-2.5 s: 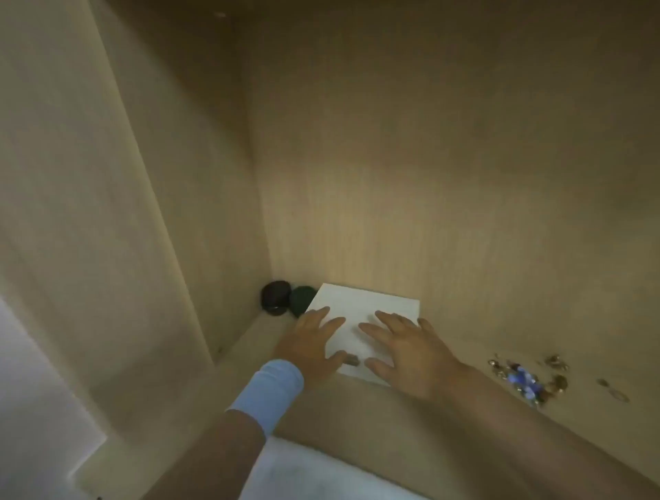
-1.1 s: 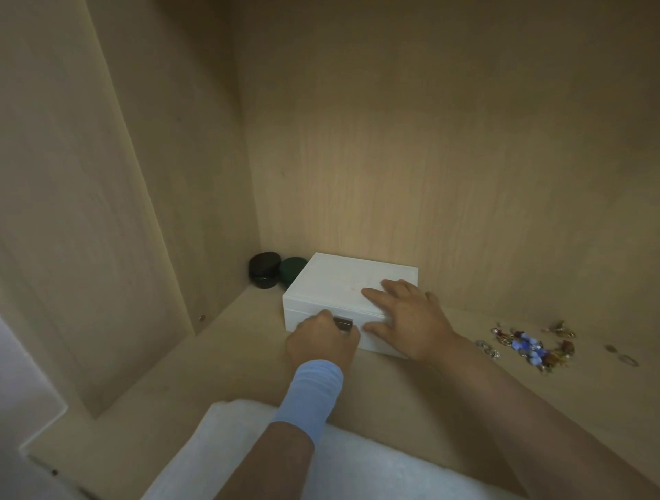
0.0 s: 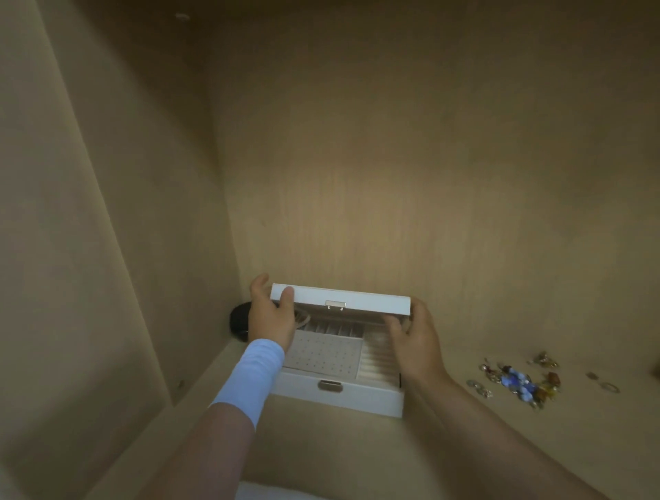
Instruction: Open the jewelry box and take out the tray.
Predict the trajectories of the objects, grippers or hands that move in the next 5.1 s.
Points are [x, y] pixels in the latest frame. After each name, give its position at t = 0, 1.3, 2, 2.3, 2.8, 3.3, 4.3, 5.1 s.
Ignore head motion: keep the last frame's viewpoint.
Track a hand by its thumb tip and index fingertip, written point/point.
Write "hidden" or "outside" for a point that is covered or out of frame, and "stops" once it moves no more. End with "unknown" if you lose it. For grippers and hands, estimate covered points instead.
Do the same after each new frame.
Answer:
jewelry tray with dividers: [338, 353] [338, 353] [338, 353] [338, 353] [346, 387] [347, 379] [344, 412] outside
left hand: [286, 287]/[268, 272] [328, 349]/[323, 311] [301, 401]/[307, 373] [313, 375]/[312, 349] [333, 343]/[341, 333] [335, 325]/[335, 327] [348, 438]/[331, 369] outside/[266, 460]
right hand: [385, 313]/[397, 298] [358, 372]/[361, 322] [356, 420]/[358, 375] [355, 372]/[355, 357] [370, 342]/[365, 341] [374, 334]/[363, 335] [351, 426]/[360, 362] outside/[339, 490]

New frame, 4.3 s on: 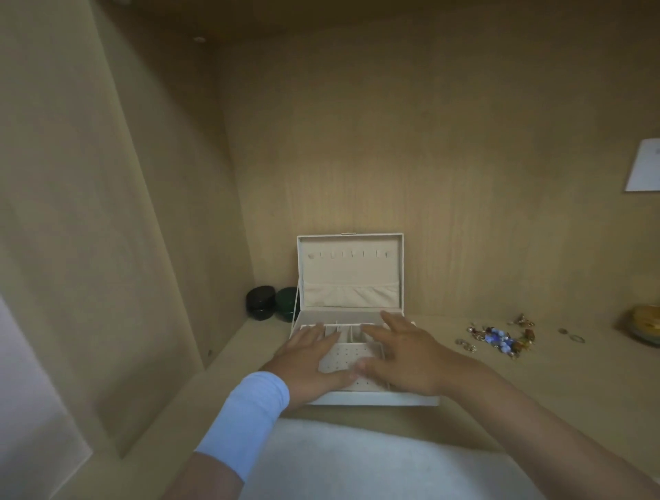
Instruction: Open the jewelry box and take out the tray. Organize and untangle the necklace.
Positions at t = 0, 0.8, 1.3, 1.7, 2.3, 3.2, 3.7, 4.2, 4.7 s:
jewelry tray with dividers: [351, 359] [335, 432] [329, 453] stops
tangled bunch of pink and gold necklaces: hidden [308, 359] [308, 359] [311, 342] [315, 325] [320, 290] [449, 319] [543, 412] [542, 411]
left hand: [355, 373]/[338, 326] [312, 497]/[292, 384] [303, 439]/[293, 379] [311, 328]/[320, 317] [312, 332]/[309, 332] [323, 302]/[325, 293] [452, 322]/[446, 322] [518, 398]/[523, 392] [524, 406]/[523, 392]
right hand: [356, 363]/[362, 319] outside/[349, 402] [333, 461]/[336, 401] [340, 325]/[330, 314] [313, 339]/[320, 332] [325, 294]/[324, 294] [454, 323]/[455, 319] [563, 411]/[576, 422] [573, 415]/[540, 394]

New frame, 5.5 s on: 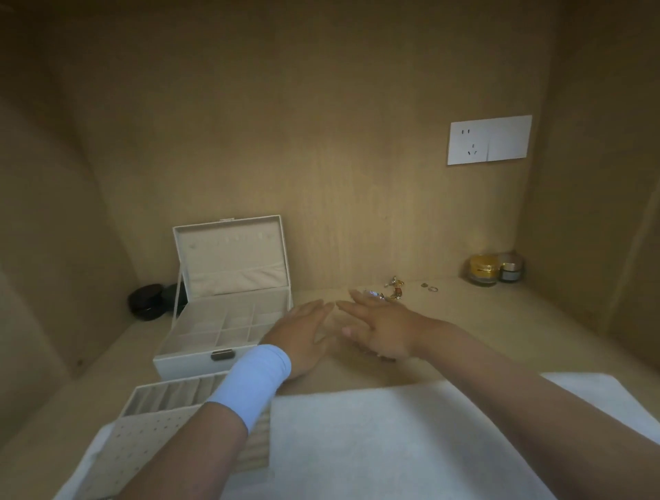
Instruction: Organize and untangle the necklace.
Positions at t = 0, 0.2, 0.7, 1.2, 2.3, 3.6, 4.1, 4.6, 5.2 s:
jewelry tray with dividers: [180, 433] [180, 433] [180, 433] [180, 433] [180, 433] [219, 318] [220, 314] [230, 319] [243, 317]
left hand: [336, 333]/[332, 299] [256, 339]/[254, 313] [186, 435]/[168, 388] [178, 356]/[179, 328] [195, 339]/[199, 322] [200, 344]/[191, 302] [198, 335]/[191, 300] [212, 330]/[207, 311] [286, 301]/[294, 287]
right hand: [344, 328]/[338, 299] [274, 351]/[273, 318] [202, 475]/[223, 385] [227, 350]/[227, 326] [229, 331]/[222, 319] [227, 339]/[234, 299] [219, 335]/[232, 297] [239, 327]/[248, 301] [316, 292]/[310, 286]

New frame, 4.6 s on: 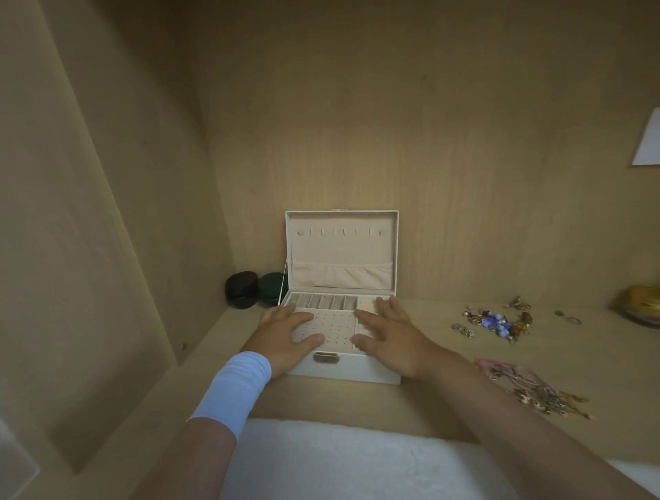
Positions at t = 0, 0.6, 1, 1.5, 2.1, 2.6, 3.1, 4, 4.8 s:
jewelry tray with dividers: [335, 324] [349, 323] stops
thin pale cord necklace: hidden hidden hidden hidden hidden hidden hidden [534, 373] [522, 328]
left hand: [321, 335]/[312, 311] [413, 317]/[420, 300] [530, 363]/[537, 359] [516, 364]/[522, 354] [500, 353]/[504, 357] [510, 327]/[516, 335] [493, 340]/[498, 342] [527, 369]/[531, 360] [517, 333]/[526, 339]
right hand: [352, 337]/[356, 307] [449, 311]/[437, 301] [528, 368]/[530, 368] [551, 366]/[550, 364] [559, 378]/[560, 377] [535, 345]/[520, 333] [571, 373]/[566, 366] [540, 380]/[536, 372] [525, 311]/[519, 304]

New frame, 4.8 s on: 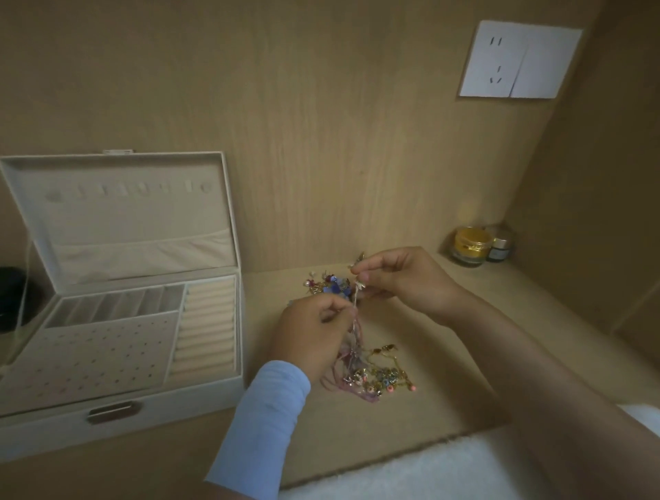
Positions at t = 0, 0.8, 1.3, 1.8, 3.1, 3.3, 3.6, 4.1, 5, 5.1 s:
thin pale cord necklace: [356, 301] [390, 304] [432, 281] [411, 284] [368, 264] [346, 265] [331, 296] [382, 270] [519, 286] [526, 282]
left hand: [351, 308]/[359, 316] [322, 319]/[331, 335] [348, 307]/[362, 294] [386, 264]/[390, 276] [349, 213]/[348, 225] [330, 228]/[328, 239] [317, 282]/[316, 289] [379, 236]/[391, 239] [488, 262]/[488, 277] [492, 251]/[491, 265]
right hand: [360, 279]/[353, 271] [383, 254]/[367, 252] [404, 226]/[395, 214] [407, 241]/[397, 232] [367, 304]/[356, 299] [374, 290]/[364, 286] [391, 258]/[379, 247] [375, 226]/[366, 223] [498, 283]/[472, 265] [491, 281]/[472, 277]

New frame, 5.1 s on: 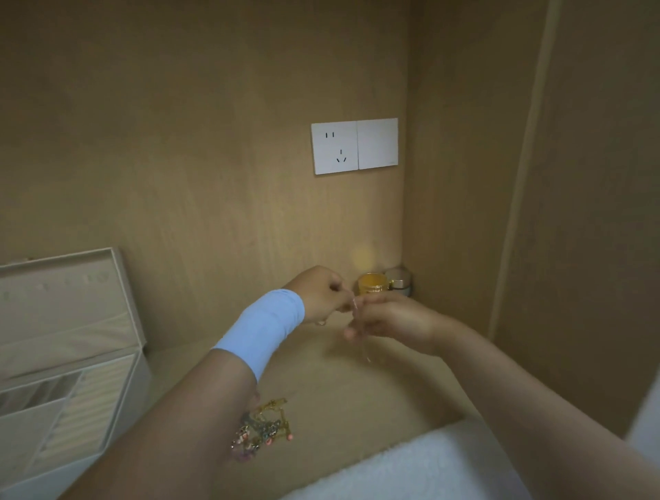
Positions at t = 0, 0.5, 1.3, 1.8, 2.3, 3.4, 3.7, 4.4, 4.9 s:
thin pale cord necklace: [357, 318] [351, 311] [360, 331] [359, 335] stops
thin silver chain: [201, 417] [201, 417] [201, 417] [201, 417] [201, 417] [211, 415] [214, 384] [175, 364] [190, 434]
blue and amber beaded jewelry: [247, 351] [247, 351] [247, 351] [274, 335] [253, 344] [226, 352] stops
small ring-shaped earring: [321, 323] [321, 323] [321, 323] [317, 317] [270, 325] hidden hidden hidden hidden
left hand: [350, 295]/[353, 307] [317, 312]/[320, 317] [320, 338]/[328, 335] [285, 345]/[288, 319] [252, 352]/[254, 330] [211, 394]/[221, 390] [201, 369]/[204, 379] [133, 318]/[138, 321] [193, 392]/[193, 405]
right hand: [352, 320]/[340, 320] [385, 307]/[389, 318] [417, 321]/[395, 320] [330, 321]/[321, 308] [270, 331]/[269, 327] [239, 397]/[229, 396] [228, 371]/[216, 378] [210, 392]/[201, 393] [247, 389]/[240, 393]

